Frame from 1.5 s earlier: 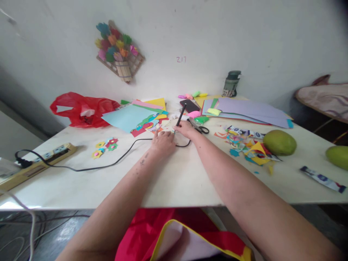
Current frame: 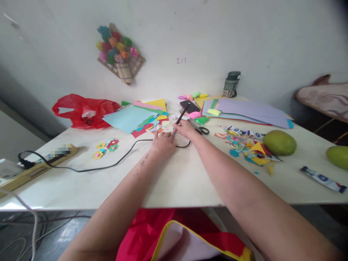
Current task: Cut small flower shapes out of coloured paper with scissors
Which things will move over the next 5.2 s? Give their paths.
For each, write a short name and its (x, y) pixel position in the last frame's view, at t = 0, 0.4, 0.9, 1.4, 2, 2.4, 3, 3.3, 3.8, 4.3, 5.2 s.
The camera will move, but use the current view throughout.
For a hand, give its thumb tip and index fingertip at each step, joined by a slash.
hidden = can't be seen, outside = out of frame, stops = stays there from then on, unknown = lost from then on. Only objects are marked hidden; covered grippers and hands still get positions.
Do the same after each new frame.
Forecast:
left hand: (174, 142)/(175, 136) (166, 138)/(170, 132) (166, 139)/(169, 131) (166, 139)/(170, 131) (167, 139)/(171, 132) (166, 139)/(170, 133) stops
right hand: (172, 124)/(173, 125) (172, 126)/(173, 127) (171, 130)/(170, 130) (170, 131)/(170, 131) (170, 132)/(171, 132) (170, 132)/(171, 133) (169, 131)/(170, 130) (169, 131)/(169, 130) (170, 131)/(171, 131) stops

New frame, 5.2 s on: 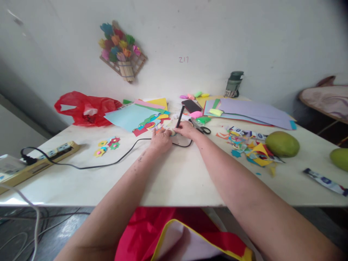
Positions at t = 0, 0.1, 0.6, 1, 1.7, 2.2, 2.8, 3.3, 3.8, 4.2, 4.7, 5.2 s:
left hand: (167, 139)/(172, 135) (167, 138)/(172, 135) (168, 138)/(173, 135) (167, 138)/(172, 134) (166, 137)/(170, 132) (164, 139)/(170, 132) (165, 138)/(169, 130) (165, 139)/(168, 128) (165, 139)/(169, 130) (166, 139)/(170, 132) stops

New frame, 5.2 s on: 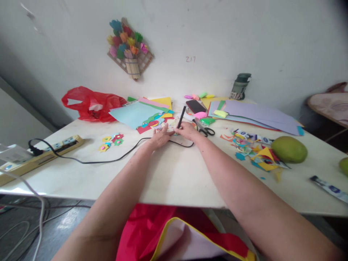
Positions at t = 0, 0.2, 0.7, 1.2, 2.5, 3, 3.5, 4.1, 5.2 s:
left hand: (168, 137)/(174, 132) (168, 137)/(174, 132) (168, 138)/(175, 131) (169, 135)/(169, 124) (179, 140)/(175, 137) stops

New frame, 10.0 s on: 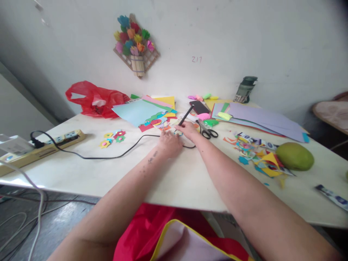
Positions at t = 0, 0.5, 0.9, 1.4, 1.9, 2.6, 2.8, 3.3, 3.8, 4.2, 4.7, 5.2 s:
black pen: (186, 115) (185, 116) (184, 117) (185, 117) (184, 116) (184, 117) (184, 117) (184, 116) (192, 116) (199, 122) (193, 126) (196, 122)
small pale yellow paper flower: (177, 133) (177, 133) hidden hidden hidden hidden hidden hidden (178, 132) (179, 132) (178, 126) (181, 123)
left hand: (182, 141)/(176, 136) (182, 141)/(177, 137) (182, 141)/(177, 136) (182, 141)/(176, 136) (182, 141)/(176, 135) (182, 141)/(176, 135) (182, 141)/(176, 136) (182, 141)/(176, 135) (182, 141)/(176, 137) (181, 141)/(177, 137) (179, 135)/(177, 129) (179, 133)/(182, 127)
right hand: (174, 126)/(175, 128) (173, 127)/(174, 128) (173, 128)/(174, 128) (174, 128)/(174, 128) (174, 128)/(175, 129) (173, 128)/(175, 130) (174, 128)/(175, 130) (174, 128)/(175, 129) (179, 120)/(179, 123) (189, 121)/(187, 120) (186, 125)/(183, 125) (183, 123)/(185, 120)

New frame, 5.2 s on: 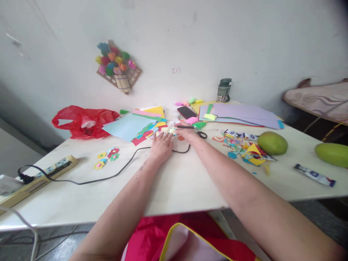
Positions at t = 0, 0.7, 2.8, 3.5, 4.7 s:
black pen: (185, 128) (180, 127) (187, 122) (178, 136) (178, 136)
small pale yellow paper flower: (172, 131) (165, 135) (164, 134) hidden hidden
left hand: (171, 141)/(173, 134) (165, 136)/(164, 140) (167, 145)/(165, 145) (147, 139)/(147, 137) (150, 139)/(153, 139)
right hand: (174, 131)/(175, 128) (170, 132)/(171, 130) (182, 122)/(179, 124) (169, 132)/(167, 132) (170, 131)/(171, 131)

